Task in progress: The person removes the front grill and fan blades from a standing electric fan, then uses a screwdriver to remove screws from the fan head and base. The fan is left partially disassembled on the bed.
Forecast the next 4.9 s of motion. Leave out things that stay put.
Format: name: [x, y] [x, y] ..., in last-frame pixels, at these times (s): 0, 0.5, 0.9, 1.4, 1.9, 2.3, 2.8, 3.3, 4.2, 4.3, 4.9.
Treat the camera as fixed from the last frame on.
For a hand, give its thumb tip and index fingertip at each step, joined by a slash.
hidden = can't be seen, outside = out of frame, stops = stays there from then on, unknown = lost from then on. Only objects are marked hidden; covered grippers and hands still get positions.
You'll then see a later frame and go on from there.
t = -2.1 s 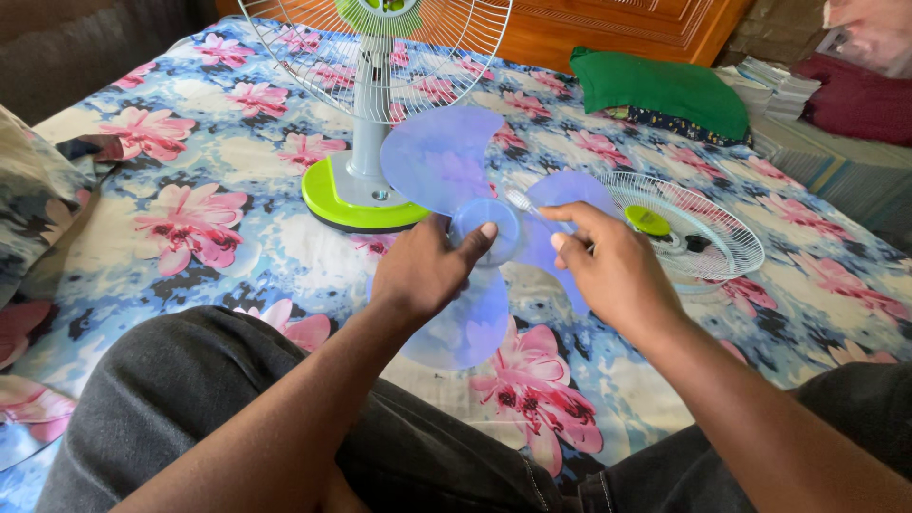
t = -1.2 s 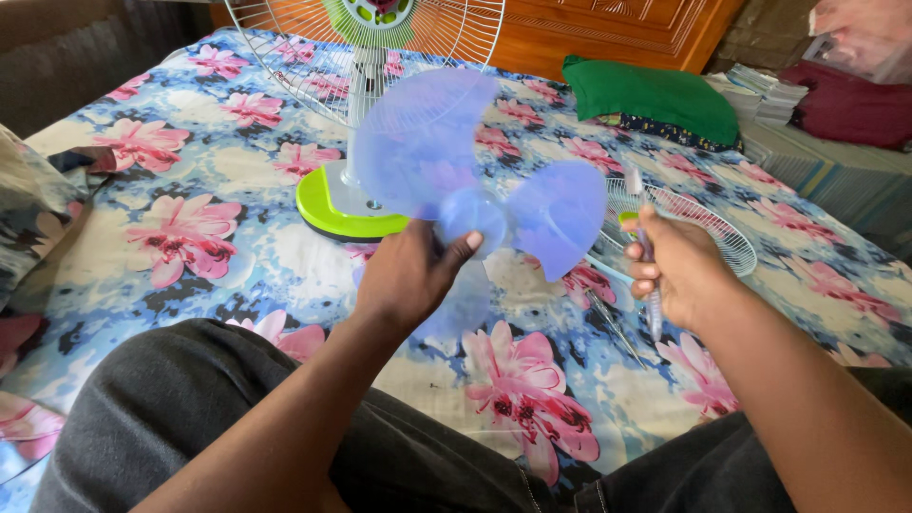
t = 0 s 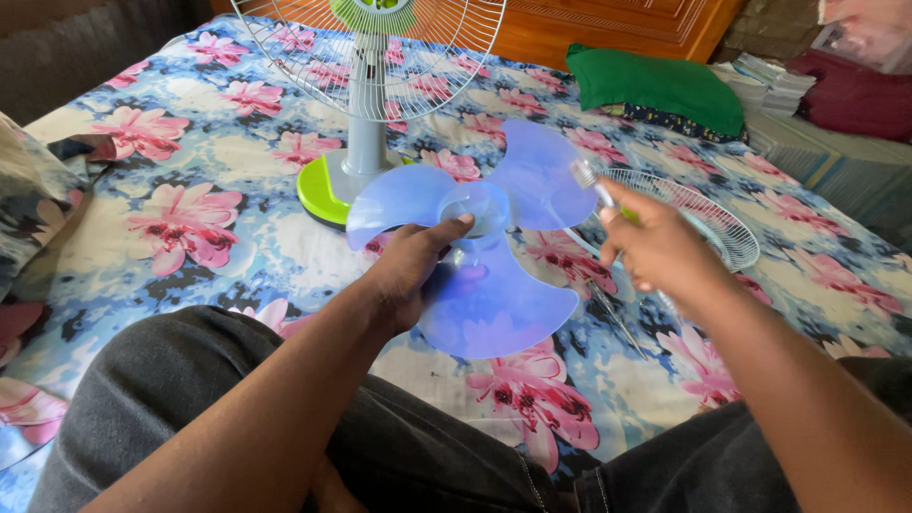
blue three-blade fan propeller: [475, 221] [426, 188] [420, 224] [596, 194] [673, 205] stops
clear toothbrush: [616, 221] [545, 292] [553, 302] [638, 274] [604, 280] [557, 269] [537, 59] [588, 44] outside outside outside
green and grey fan body: [366, 135] [366, 135] [366, 135] [366, 135] [366, 135] [366, 135] [366, 135] [394, 114] [465, 139] stops
white wire rear grill with open hub: [372, 26] [372, 26] [372, 26] [372, 26] [372, 26] [372, 26] [372, 26] outside outside outside hidden
maroon plastic lock nut: hidden outside outside outside outside outside outside outside outside [514, 42] [517, 48]
left hand: [467, 219]/[482, 235] [419, 190]/[432, 206] [423, 219]/[425, 226] [446, 226]/[455, 253] [443, 247]/[449, 263] [387, 244]/[395, 244] outside outside [380, 19]/outside [385, 22]/outside [394, 21]/outside
right hand: [602, 218]/[595, 185] [541, 314]/[513, 293] [523, 275]/[532, 282] [648, 224]/[644, 233] [587, 257]/[582, 260] [534, 237]/[535, 258] [519, 36]/[523, 40] [556, 22]/[558, 32] outside/[591, 3] outside/[566, 22] outside/[519, 9]

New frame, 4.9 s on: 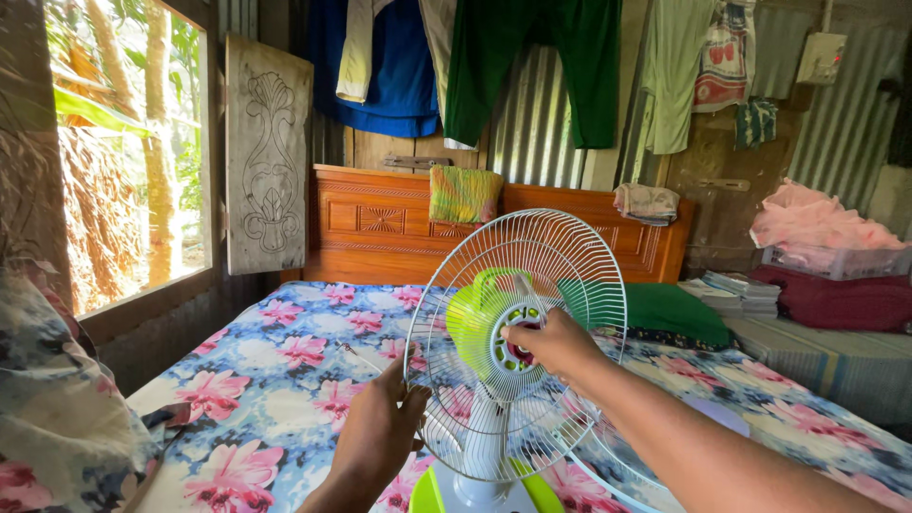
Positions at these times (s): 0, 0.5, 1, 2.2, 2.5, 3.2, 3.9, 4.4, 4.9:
clear toothbrush: [542, 311] [506, 315] [572, 391] [578, 387] [550, 309] [549, 303] [557, 307] [551, 329] [589, 368]
left hand: [431, 388]/[418, 352] [425, 391]/[417, 364] [432, 400]/[420, 350] [436, 401]/[436, 351] [438, 388]/[439, 359] [435, 365]/[441, 362] stops
right hand: [504, 332]/[517, 339] [507, 360]/[530, 317] [535, 315]/[531, 358] [533, 326]/[537, 361] [518, 346]/[543, 337] [520, 350]/[547, 330] [521, 349]/[548, 327] [524, 358]/[523, 336] [559, 342]/[555, 346]

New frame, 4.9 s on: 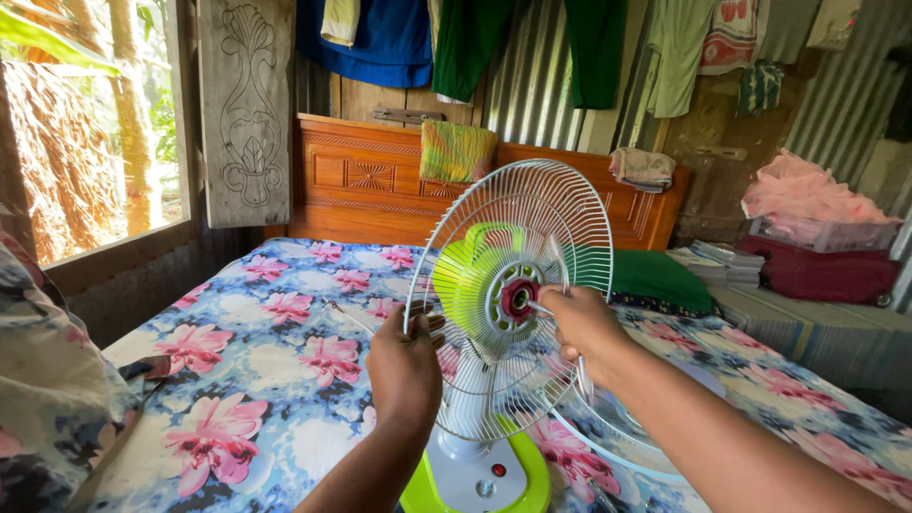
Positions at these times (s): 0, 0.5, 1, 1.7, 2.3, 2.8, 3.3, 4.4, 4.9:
clear toothbrush: [573, 325] [505, 328] [574, 345] [564, 309] [567, 318] [562, 311] [563, 326] [657, 454] [661, 493]
green and grey fan body: [472, 379] [471, 382] [475, 382] [472, 381] [474, 381] [472, 379] [475, 383] [526, 386] [526, 386]
white wire rear grill with open hub: [513, 298] [508, 298] [510, 299] [508, 297] [508, 298] [506, 295] [507, 298] [571, 317] [657, 336]
maroon plastic lock nut: [519, 298] [515, 297] [519, 300] [514, 297] [516, 300] [514, 299] [517, 308] [646, 431] outside
left hand: [422, 317]/[429, 314] [417, 318]/[424, 311] [419, 319]/[425, 313] [417, 321]/[424, 315] [417, 322]/[423, 316] [415, 323]/[422, 315] [418, 324]/[423, 316] [477, 367]/[484, 336] [554, 339]/[562, 336]
right hand: [544, 299]/[539, 303] [525, 336]/[508, 328] [545, 301]/[532, 326] [536, 303]/[527, 298] [538, 302]/[538, 295] [529, 309]/[519, 286] [529, 304]/[533, 297] [638, 393]/[639, 409] [639, 458]/[633, 474]

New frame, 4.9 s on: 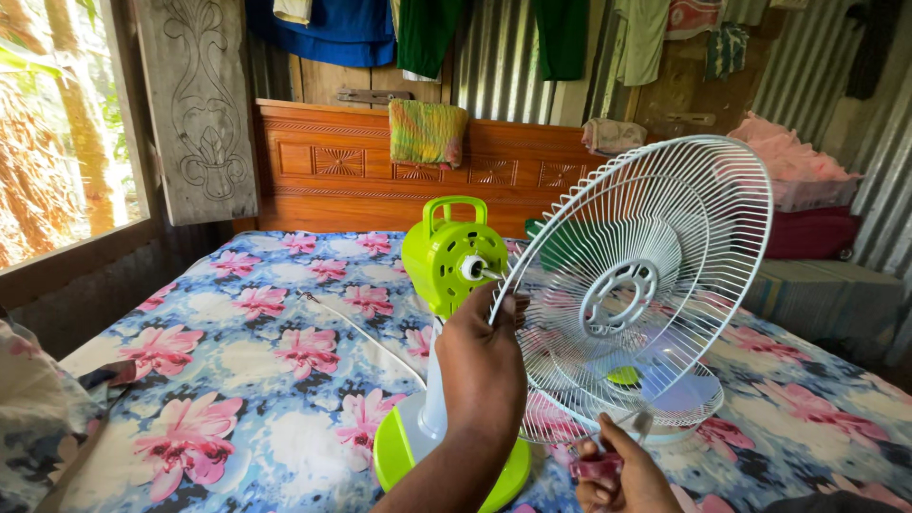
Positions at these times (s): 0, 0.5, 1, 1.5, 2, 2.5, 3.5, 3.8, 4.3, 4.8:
clear toothbrush: [627, 449] [609, 467] [640, 399] [630, 412] [620, 443] [546, 479] [516, 495] outside stops
green and grey fan body: [439, 349] [439, 349] [439, 349] [439, 349] [439, 349] [434, 370] [418, 377] [420, 372] [430, 383] [459, 371]
white wire rear grill with open hub: [621, 298] [687, 283] [603, 365] stops
maroon plastic lock nut: [598, 467] [627, 435] [635, 384] [617, 391] [559, 350] stops
left hand: [505, 301]/[515, 298] [545, 301]/[505, 293] [473, 406]/[444, 389] [481, 436]/[455, 415] [450, 470]/[424, 453] [406, 504]/[404, 511] [389, 484]/[375, 499] [392, 491]/[370, 496] [428, 273]/[417, 289] [444, 244]/[428, 255]
right hand: [606, 417]/[600, 434] [646, 407]/[638, 422] [645, 370]/[650, 381] [627, 378]/[626, 382] [621, 412]/[618, 409] [540, 462]/[536, 446] [525, 469]/[522, 454] [522, 485]/[525, 473] [513, 466]/[515, 460] [513, 460]/[515, 461]

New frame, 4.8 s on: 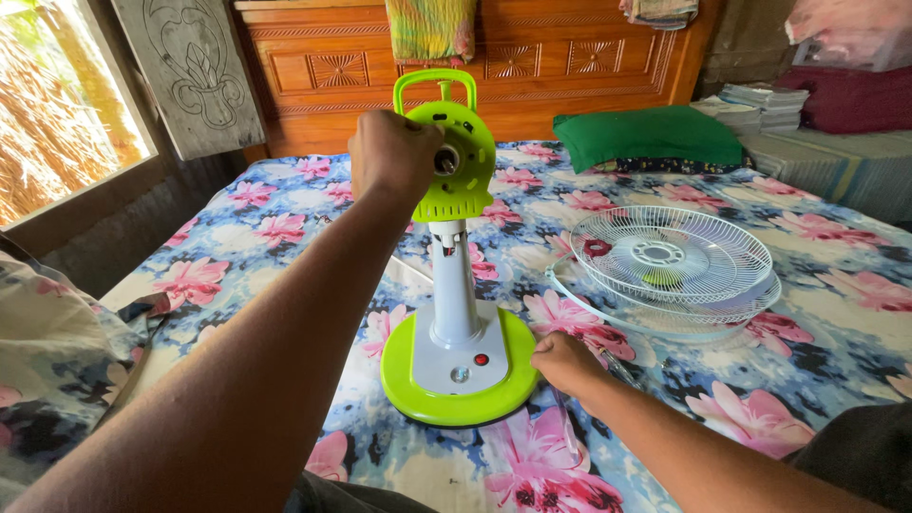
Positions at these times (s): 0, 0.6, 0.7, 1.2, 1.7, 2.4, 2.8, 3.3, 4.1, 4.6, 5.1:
green and grey fan body: [452, 264] [383, 276] stops
left hand: [435, 128]/[419, 145] [432, 127]/[426, 156] [429, 130]/[426, 156] [430, 154]/[475, 163] [448, 151]/[459, 162] [433, 161]/[462, 168] [424, 162]/[448, 179] [429, 173]/[433, 191] [450, 186]/[448, 154] [426, 183]/[418, 163] [433, 177]/[424, 146]
right hand: [536, 361]/[538, 362] [456, 149]/[452, 136] [447, 147]/[447, 140] [443, 132]/[445, 120] [429, 117]/[433, 113] [473, 134]/[481, 137] [473, 162]/[479, 160] [468, 171]/[466, 169] [463, 192]/[450, 183] [471, 165]/[461, 148] [470, 164]/[470, 165]

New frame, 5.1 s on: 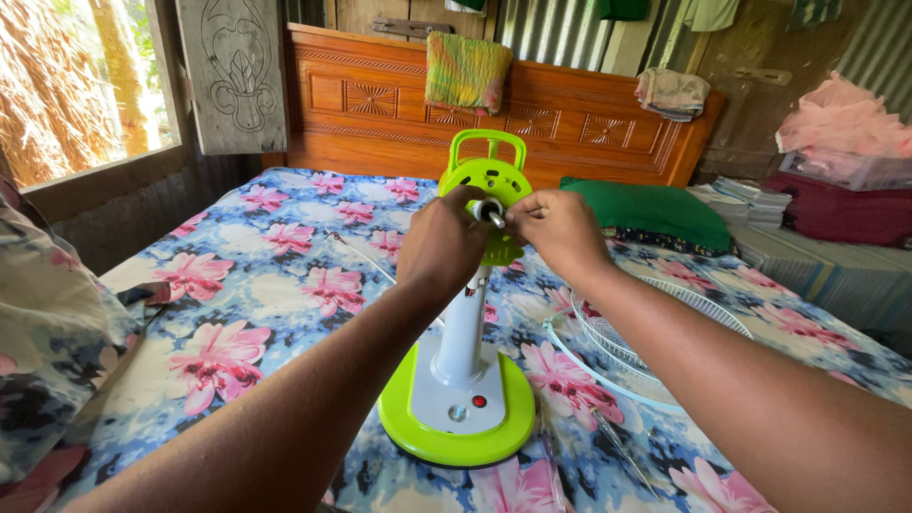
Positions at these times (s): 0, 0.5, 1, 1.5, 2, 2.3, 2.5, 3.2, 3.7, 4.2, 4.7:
left hand: [484, 226]/[479, 197] [488, 227]/[493, 201] [482, 203]/[478, 198] [484, 212]/[498, 197] [461, 203]/[464, 213] [463, 206]/[480, 227] [477, 201]/[475, 224] [464, 254]/[459, 263] [484, 264]/[478, 279] [501, 236]/[507, 204] [504, 224]/[516, 203]
right hand: [513, 218]/[511, 218] [522, 208]/[526, 214] [518, 191]/[528, 190] [508, 228]/[514, 218] [543, 223]/[529, 220] [530, 197]/[520, 196] [525, 202]/[518, 205] [502, 245]/[488, 245] [490, 228]/[492, 233] [505, 221]/[500, 237] [489, 342]/[499, 354]

